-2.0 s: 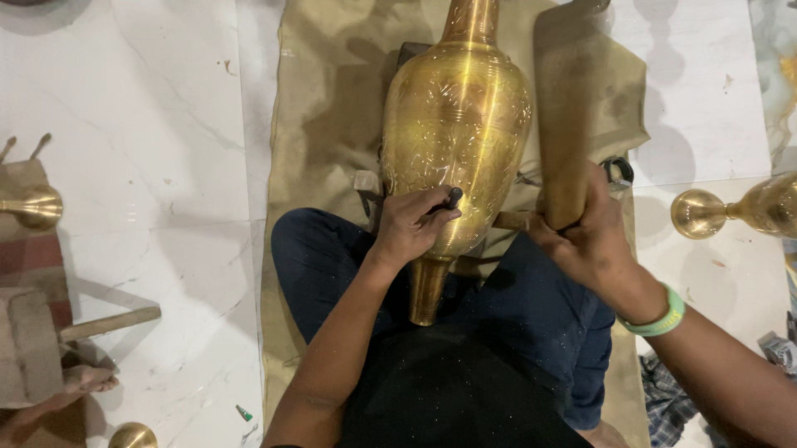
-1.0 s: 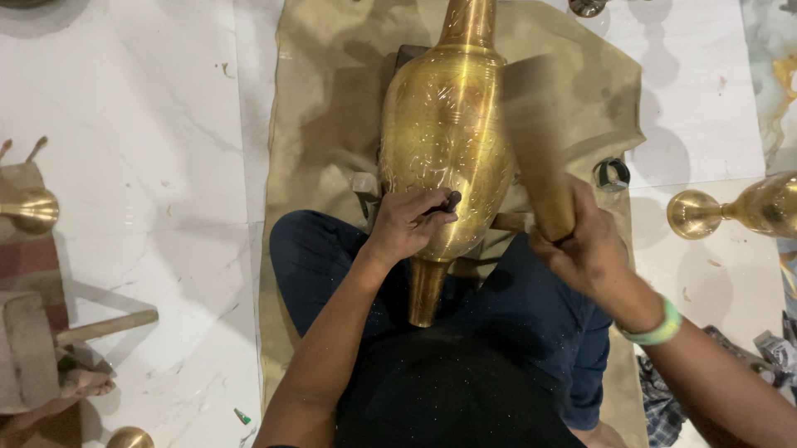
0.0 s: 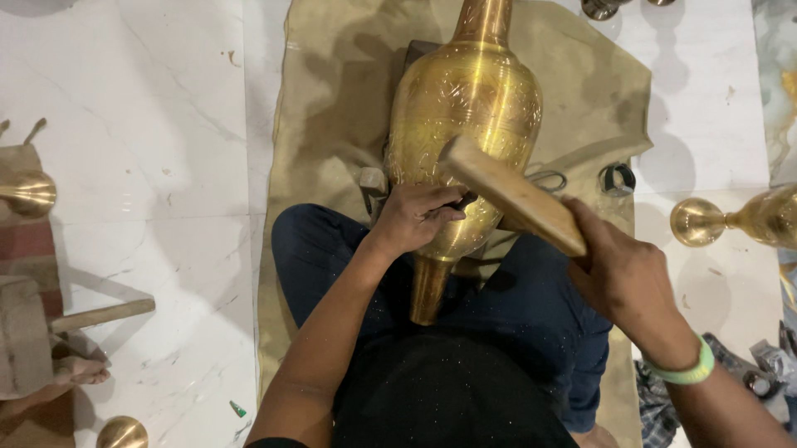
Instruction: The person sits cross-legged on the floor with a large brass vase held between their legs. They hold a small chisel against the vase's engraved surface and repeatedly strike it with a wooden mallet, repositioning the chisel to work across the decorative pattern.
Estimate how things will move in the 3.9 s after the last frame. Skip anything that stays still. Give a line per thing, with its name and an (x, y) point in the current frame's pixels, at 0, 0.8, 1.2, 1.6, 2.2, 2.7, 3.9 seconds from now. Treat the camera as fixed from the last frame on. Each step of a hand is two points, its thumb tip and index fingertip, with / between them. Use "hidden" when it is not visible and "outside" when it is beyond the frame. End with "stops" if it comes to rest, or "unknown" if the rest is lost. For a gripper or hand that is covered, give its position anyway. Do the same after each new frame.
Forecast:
wooden mallet stick: (517, 199) (575, 245) (598, 258) (585, 234) (560, 230) (561, 230) (639, 125)
small dark metal chisel: (461, 202) (468, 200) (436, 167) (466, 191) (470, 191) (472, 190) (463, 180)
left hand: (464, 214)/(467, 189) (464, 211)/(478, 194) (450, 187)/(446, 152) (469, 210)/(479, 178) (465, 208)/(478, 180) (467, 208)/(480, 186) (465, 203)/(462, 177)
right hand: (570, 260)/(571, 201) (586, 299)/(611, 243) (542, 310)/(578, 283) (550, 291)/(587, 253) (570, 292)/(591, 247) (565, 295)/(585, 248) (575, 232)/(606, 201)

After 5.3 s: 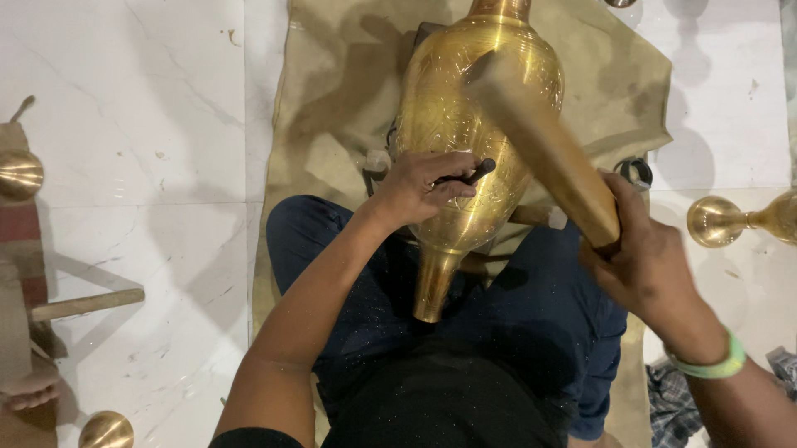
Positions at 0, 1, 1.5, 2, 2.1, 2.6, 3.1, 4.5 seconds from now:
wooden mallet stick: (548, 152) (560, 177) (604, 94) (514, 103) (613, 81) (588, 89) (560, 103) (571, 167)
small dark metal chisel: (476, 173) (464, 155) (467, 162) (469, 162) (471, 161) (474, 162) (477, 163) (483, 161)
left hand: (475, 193)/(478, 170) (473, 180)/(466, 147) (475, 185)/(472, 145) (476, 186)/(475, 146) (474, 185)/(473, 144) (476, 186)/(476, 147) (477, 185)/(479, 152) (482, 182)/(487, 149)
right hand: (593, 251)/(601, 181) (579, 256)/(608, 201) (570, 208)/(602, 134) (589, 196)/(593, 128) (583, 191)/(602, 122) (582, 203)/(606, 124) (578, 200)/(598, 131) (613, 251)/(633, 191)

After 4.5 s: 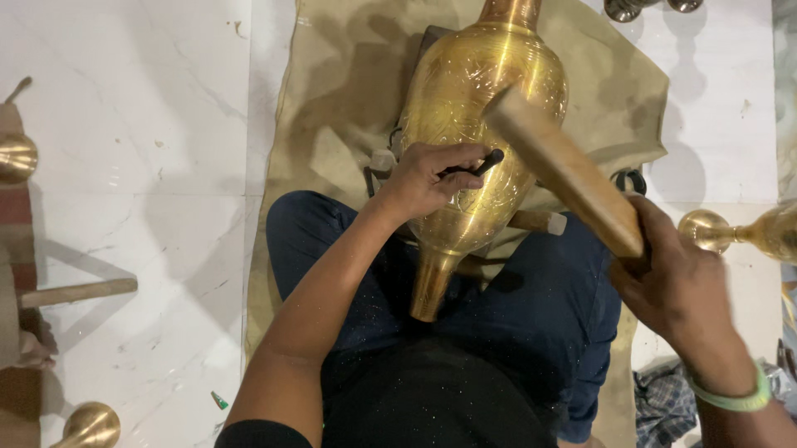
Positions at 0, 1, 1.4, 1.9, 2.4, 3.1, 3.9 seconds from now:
wooden mallet stick: (569, 174) (604, 250) (567, 147) (543, 151) (553, 124) (522, 162) (602, 248)
small dark metal chisel: (484, 164) (467, 150) (454, 158) (455, 160) (452, 162) (453, 170) (444, 150)
left hand: (482, 186)/(489, 153) (472, 175)/(467, 138) (469, 174)/(459, 141) (468, 175)/(457, 149) (466, 176)/(456, 153) (468, 176)/(457, 165) (461, 170)/(449, 138)
right hand: (607, 259)/(628, 201) (543, 297)/(578, 276) (595, 217)/(633, 164) (616, 202)/(603, 154) (590, 202)/(586, 131) (604, 221)/(589, 155) (542, 272)/(578, 257)

